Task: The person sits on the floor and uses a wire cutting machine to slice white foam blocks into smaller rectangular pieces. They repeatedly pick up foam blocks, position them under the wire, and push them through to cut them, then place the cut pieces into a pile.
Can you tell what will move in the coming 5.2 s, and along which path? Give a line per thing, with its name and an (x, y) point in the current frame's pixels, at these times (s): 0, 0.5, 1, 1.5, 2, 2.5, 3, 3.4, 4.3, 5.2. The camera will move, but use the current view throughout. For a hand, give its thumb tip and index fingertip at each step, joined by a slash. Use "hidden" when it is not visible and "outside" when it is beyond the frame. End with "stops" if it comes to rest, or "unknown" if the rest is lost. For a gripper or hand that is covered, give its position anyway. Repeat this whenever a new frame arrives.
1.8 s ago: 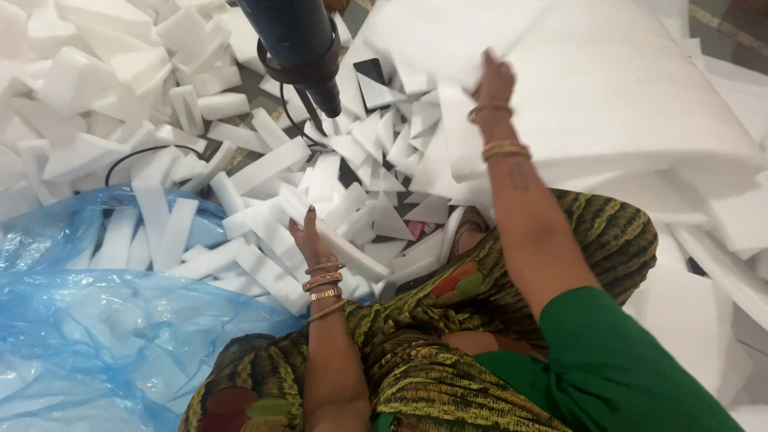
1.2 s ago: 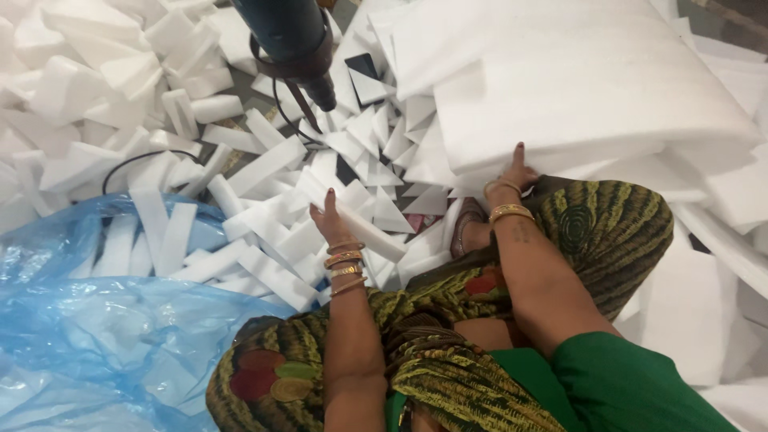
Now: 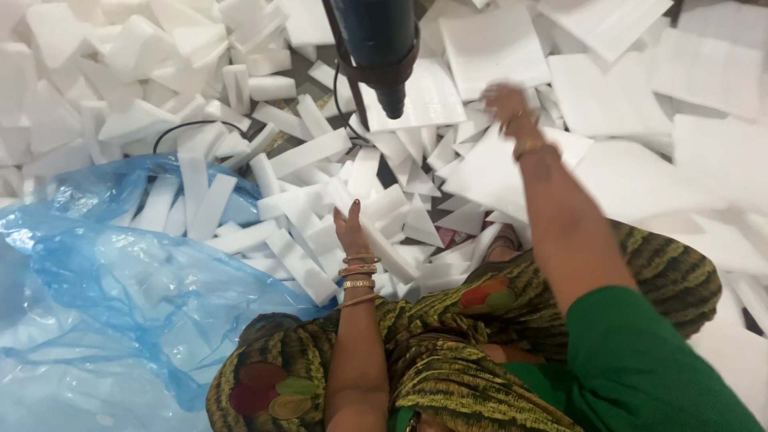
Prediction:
white foam strip: (374, 234) (367, 244) (373, 237) (384, 231) (389, 238) (395, 238) (402, 224) (410, 153) (388, 224) (364, 221)
white foam triangle: hidden (420, 215) (421, 190) (421, 190) (415, 200) (414, 203) (422, 191) (430, 127) (408, 194) (389, 216)
left hand: (354, 200)/(343, 194) (343, 204)/(338, 198) (352, 199)/(342, 195) (365, 193)/(360, 180) (380, 200)/(368, 177) (389, 204)/(374, 177) (381, 188)/(380, 165) (387, 106)/(396, 91) (368, 194)/(362, 173) (348, 193)/(334, 184)
right hand: (478, 104)/(473, 87) (414, 233)/(431, 213) (423, 207)/(432, 205) (439, 185)/(430, 171) (425, 197)/(412, 170) (422, 198)/(405, 175) (424, 182)/(408, 159) (428, 113)/(411, 93) (412, 187)/(397, 160) (452, 237)/(447, 217)

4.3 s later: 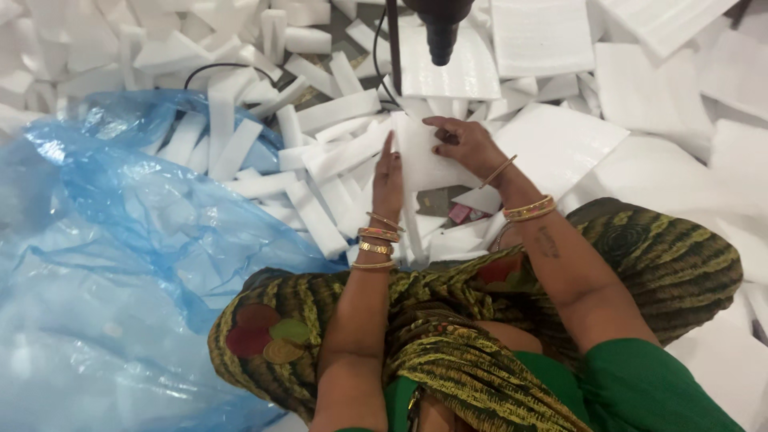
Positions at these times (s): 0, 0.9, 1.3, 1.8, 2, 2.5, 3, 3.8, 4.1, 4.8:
white foam strip: (407, 190) (381, 189) (387, 196) (388, 195) (410, 185) (427, 191) (428, 195) (445, 153) (439, 198) (432, 200)
white foam triangle: (432, 161) (406, 188) (413, 198) (408, 201) (435, 201) (453, 213) (457, 214) (477, 174) (468, 214) (461, 216)
white foam triangle: hidden (479, 192) (470, 189) (471, 155) (461, 154) (453, 166) (452, 166) (472, 115) (460, 160) (458, 166)
left hand: (393, 157)/(388, 137) (370, 158)/(356, 150) (379, 160)/(371, 155) (387, 160)/(369, 147) (411, 157)/(396, 134) (428, 167)/(414, 139) (424, 162)/(424, 144) (428, 108)/(430, 86) (422, 164)/(421, 135) (431, 172)/(417, 140)
right hand: (437, 154)/(427, 126) (462, 221)/(459, 202) (473, 204)/(472, 199) (472, 140)/(472, 127) (466, 136)/(459, 116) (455, 147)/(452, 134) (455, 148)/(451, 134) (471, 89)/(458, 70) (458, 138)/(447, 117) (452, 147)/(442, 126)

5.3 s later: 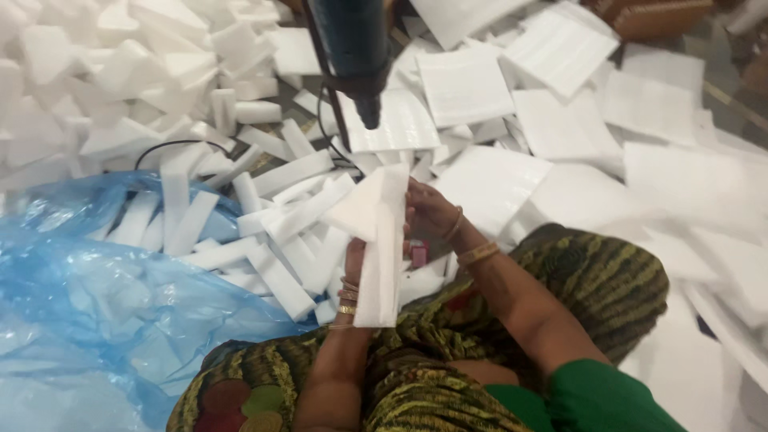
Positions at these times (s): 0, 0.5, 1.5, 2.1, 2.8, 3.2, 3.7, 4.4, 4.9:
white foam strip: (384, 246) (406, 199) (396, 240) (391, 194) (400, 222) (404, 238) (402, 237) (354, 225) (394, 229)
white foam triangle: (372, 278) (383, 208) (392, 231) (385, 182) (397, 213) (401, 230) (401, 227) (350, 219) (389, 221)
white foam triangle: (358, 212) (400, 171) (407, 215) (403, 166) hidden hidden hidden hidden (407, 206)
left hand: (377, 219)/(405, 211) (334, 210)/(346, 205) (383, 226)/(369, 196) (378, 169)/(369, 139) (387, 198)/(379, 174) (392, 217)/(385, 191) (396, 223)/(390, 192) (341, 209)/(331, 188) (386, 227)/(370, 188)
right hand: (409, 191)/(391, 174) (418, 158)/(424, 141) (391, 188)/(382, 184) (393, 130)/(379, 130) (396, 169)/(379, 158) (399, 187)/(381, 177) (407, 165)/(383, 164) (379, 249)/(358, 227) (400, 181)/(392, 171)

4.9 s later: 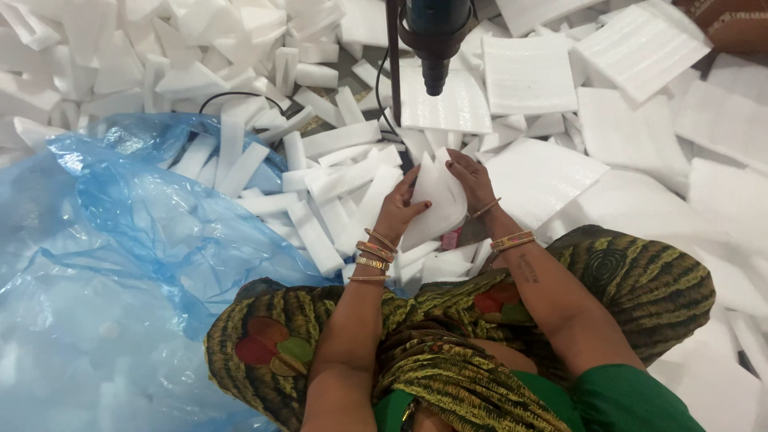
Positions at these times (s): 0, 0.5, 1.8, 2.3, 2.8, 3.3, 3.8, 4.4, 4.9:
square white foam sheet: (542, 181) (542, 181) (542, 181) (542, 181) (542, 181) (542, 181) (542, 181) (547, 145) (560, 141)
left hand: (429, 205)/(420, 166) (438, 211)/(432, 171) (439, 209)/(433, 168) (431, 200)/(430, 169) (414, 205)/(415, 193) (401, 219)/(402, 208) outside (375, 228)/(354, 209) (379, 233)/(358, 214)
right hand: (450, 164)/(444, 154) (454, 162)/(445, 154) (446, 162)/(429, 151) (452, 165)/(436, 153) (464, 167)/(457, 154) (461, 168)/(456, 164) (460, 229)/(463, 226) (495, 191)/(513, 164) (549, 160)/(545, 173)

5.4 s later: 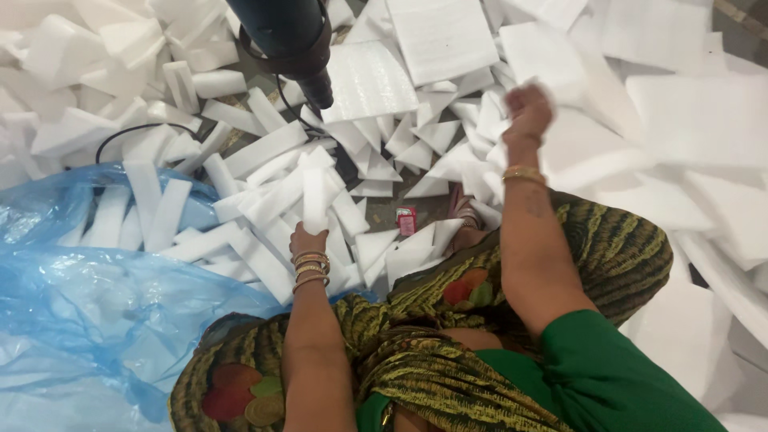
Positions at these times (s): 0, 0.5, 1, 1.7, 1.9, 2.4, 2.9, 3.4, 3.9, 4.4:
square white foam sheet: (552, 70) (388, 118) stops
white foam strip: (316, 202) (290, 217) (309, 219) (286, 229) (310, 230) (311, 240) (328, 244) (330, 246) (333, 239) (335, 161)
white foam triangle: (442, 180) (442, 180) (430, 179) (345, 188) (360, 192) (367, 176) (365, 185) (367, 183) (372, 179) (379, 102)
left hand: (328, 232)/(301, 223) (308, 223)/(297, 218) (307, 206)/(294, 189) (309, 207)/(301, 180) (326, 208)/(314, 181) (321, 213)/(307, 179) (336, 218)/(326, 177) (340, 217)/(326, 176) (331, 198)/(330, 171) (313, 103)/(330, 90)
right hand: (514, 84)/(524, 76) (444, 200)/(456, 163) (436, 174)/(438, 157) (361, 218)/(347, 201) (364, 212)/(349, 179) (379, 188)/(366, 182) (376, 197)/(354, 170) (378, 192)/(353, 165) (373, 183)/(358, 158) (369, 96)/(351, 72)

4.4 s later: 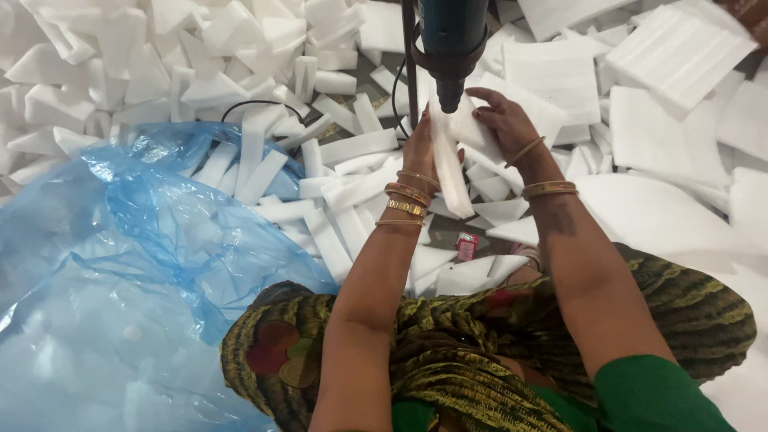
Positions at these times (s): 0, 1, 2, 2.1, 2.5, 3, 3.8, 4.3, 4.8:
white foam strip: (448, 154) (427, 231) (399, 221) (395, 222) (403, 232) (394, 225) (416, 223) (415, 227) (425, 230)
white foam triangle: (475, 130) (445, 201) (427, 230) (426, 232) (432, 241) (421, 237) (436, 243) (439, 247) (449, 251)
white foam triangle: hidden hidden (514, 231) (514, 231) (496, 221) (474, 160) (423, 201) (442, 205) (443, 205)
left hand: (426, 113)/(440, 108) (418, 208)/(413, 184) (396, 206)/(391, 192) (395, 208)/(388, 195) (401, 211)/(394, 200) (391, 206)/(381, 201) (418, 211)/(402, 189) (416, 209)/(405, 186) (422, 208)/(418, 188)
right hand: (476, 118)/(466, 96) (451, 198)/(441, 171) (583, 145)/(566, 133) (532, 181)/(533, 174) (500, 232)/(505, 227) (477, 169)/(485, 135) (429, 211)/(428, 176) (448, 198)/(444, 173) (448, 195)/(444, 175)

